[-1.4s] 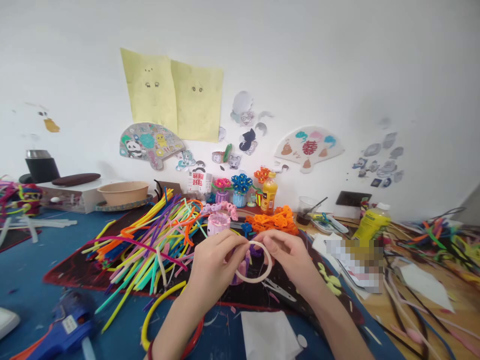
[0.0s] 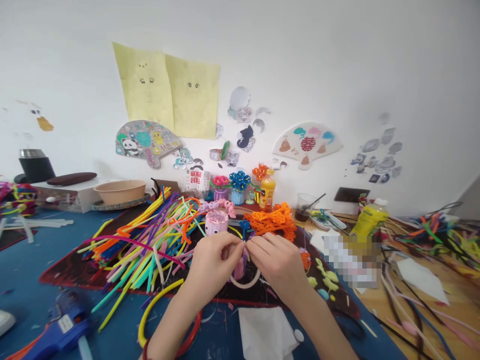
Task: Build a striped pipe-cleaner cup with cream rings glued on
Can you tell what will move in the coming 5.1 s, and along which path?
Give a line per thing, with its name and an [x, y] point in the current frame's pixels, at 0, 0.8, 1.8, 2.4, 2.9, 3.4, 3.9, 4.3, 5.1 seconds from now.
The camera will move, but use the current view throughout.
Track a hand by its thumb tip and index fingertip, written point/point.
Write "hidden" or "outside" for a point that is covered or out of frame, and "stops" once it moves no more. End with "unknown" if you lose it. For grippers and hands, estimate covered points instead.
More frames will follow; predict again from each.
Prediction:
cream pipe-cleaner ring: [245, 266] [241, 264] [232, 245] [232, 250] [232, 249] [232, 248] [235, 246] [236, 241] [236, 240]
pink and purple striped pipe-cleaner cup: [239, 264] [239, 264] [239, 264] [229, 260] [226, 258] [226, 256] [230, 250] [231, 243] [231, 241]
left hand: [241, 245]/[241, 256] [240, 241]/[242, 250] [226, 230]/[229, 236] [224, 237]/[228, 239] [222, 234]/[226, 235] [224, 234]/[227, 231] [241, 254]/[241, 230] [242, 252]/[242, 223] [243, 255]/[241, 222]
right hand: [250, 246]/[248, 252] [246, 245]/[245, 252] [240, 265]/[242, 233] [232, 276]/[231, 239] [229, 273]/[234, 235] [230, 271]/[234, 237] [231, 264]/[239, 233] [235, 257]/[248, 232] [236, 256]/[250, 232]

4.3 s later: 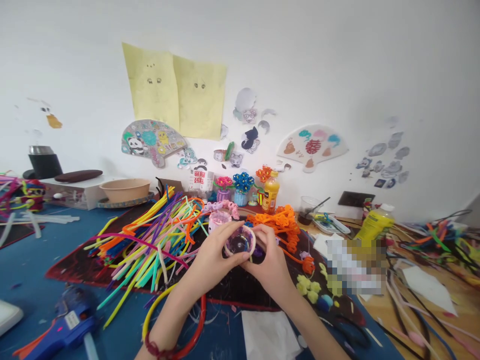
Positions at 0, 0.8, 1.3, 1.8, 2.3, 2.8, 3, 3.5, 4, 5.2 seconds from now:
cream pipe-cleaner ring: [240, 243] [240, 242] [240, 242] [241, 240] [244, 243] [247, 230] [250, 227] [248, 229] [246, 228] [224, 265]
pink and purple striped pipe-cleaner cup: [239, 246] [240, 244] [240, 245] [241, 243] [245, 244] [246, 244] [248, 243] [248, 245] [252, 255] [260, 256]
left hand: [246, 254]/[246, 225] [248, 257]/[246, 224] [248, 258]/[246, 224] [248, 252]/[240, 217] [235, 227]/[238, 222] [231, 224]/[237, 224] [238, 233]/[237, 221] [244, 237]/[240, 221] [235, 231]/[233, 233] [239, 247]/[235, 266]
right hand: [239, 259]/[252, 234] [240, 258]/[254, 234] [241, 258]/[251, 233] [239, 255]/[256, 226] [240, 260]/[256, 228] [247, 253]/[256, 225] [250, 247]/[257, 223] [251, 249]/[258, 223] [256, 243]/[254, 227] [247, 271]/[264, 236]

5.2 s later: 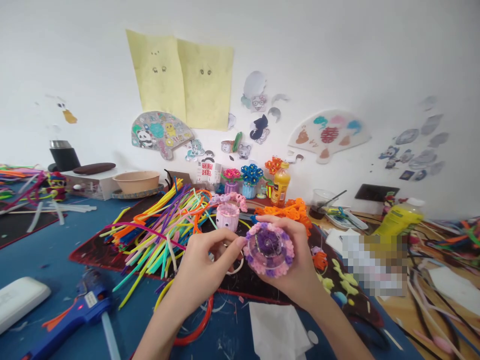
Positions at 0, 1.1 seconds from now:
cream pipe-cleaner ring: [230, 257] [221, 262]
pink and purple striped pipe-cleaner cup: [269, 250] [251, 269]
left hand: [246, 240]/[242, 259] [91, 299]/[93, 287]
right hand: [254, 264]/[272, 229] [239, 288]/[252, 248]

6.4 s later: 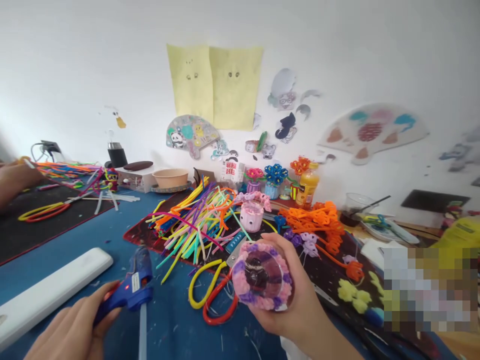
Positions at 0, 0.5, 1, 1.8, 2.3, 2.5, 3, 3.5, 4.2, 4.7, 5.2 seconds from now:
pink and purple striped pipe-cleaner cup: [263, 276] [276, 280] [284, 281] [285, 282] [303, 269] [292, 245] [296, 246] [297, 247] [294, 247] stops
right hand: [252, 300]/[264, 239] [269, 305]/[280, 239] [271, 304]/[286, 238] [274, 311]/[286, 237] [325, 263]/[287, 230] [314, 233]/[285, 225] [300, 248]/[286, 217] [293, 250]/[286, 218] [287, 250]/[284, 220] stops

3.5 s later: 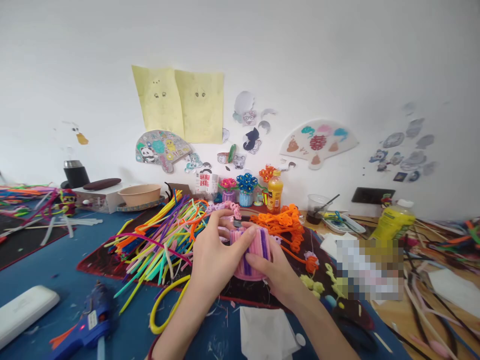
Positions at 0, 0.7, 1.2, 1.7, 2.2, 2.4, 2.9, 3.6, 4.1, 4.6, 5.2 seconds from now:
pink and purple striped pipe-cleaner cup: [251, 253] [250, 254] [248, 256] [248, 256] [244, 262] [244, 258] [251, 249] [255, 245] [253, 249] [265, 241] [267, 236]
left hand: [253, 227]/[235, 216] [249, 233]/[235, 218] [250, 241]/[234, 215] [249, 245]/[235, 215] [237, 228]/[226, 213] [243, 238]/[232, 214] [258, 268]/[235, 207] [259, 264]/[238, 209] [251, 249]/[236, 211] [230, 264]/[231, 267] [234, 237]/[234, 243]
right hand: [245, 257]/[245, 227] [243, 258]/[244, 229] [241, 259]/[245, 227] [242, 261]/[245, 228] [238, 275]/[240, 233] [238, 277]/[243, 228] [244, 277]/[255, 214] [243, 263]/[259, 213] [244, 259]/[250, 225] [259, 237]/[264, 225] [252, 247]/[267, 219]

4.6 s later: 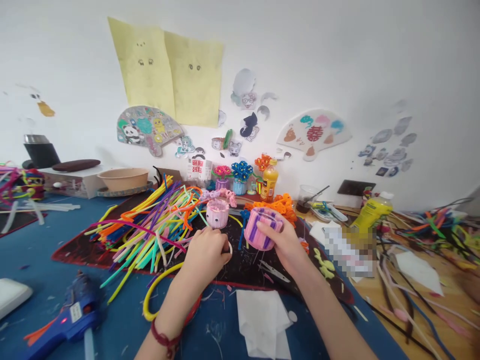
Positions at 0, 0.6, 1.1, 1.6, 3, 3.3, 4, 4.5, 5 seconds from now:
cream pipe-cleaner ring: hidden [230, 217] [258, 226] [256, 228] [243, 256] [248, 255] [253, 260] [243, 252] [243, 253]
pink and purple striped pipe-cleaner cup: [263, 229] [266, 224] [258, 227] [257, 229] [244, 252] stops
left hand: [226, 251]/[227, 254] [231, 224]/[231, 231] [241, 240]/[254, 245] [242, 243]/[253, 247] [233, 238]/[236, 242] [244, 239]/[244, 242] [247, 241]/[246, 250] [232, 235]/[234, 239] [234, 240]/[235, 236]
right hand: [258, 225]/[261, 213] [250, 235]/[266, 207] [241, 246]/[252, 212] [244, 247]/[256, 210] [252, 245]/[250, 248] [259, 241]/[254, 244] [262, 243]/[258, 247] [259, 242]/[254, 238] [243, 272]/[246, 231]

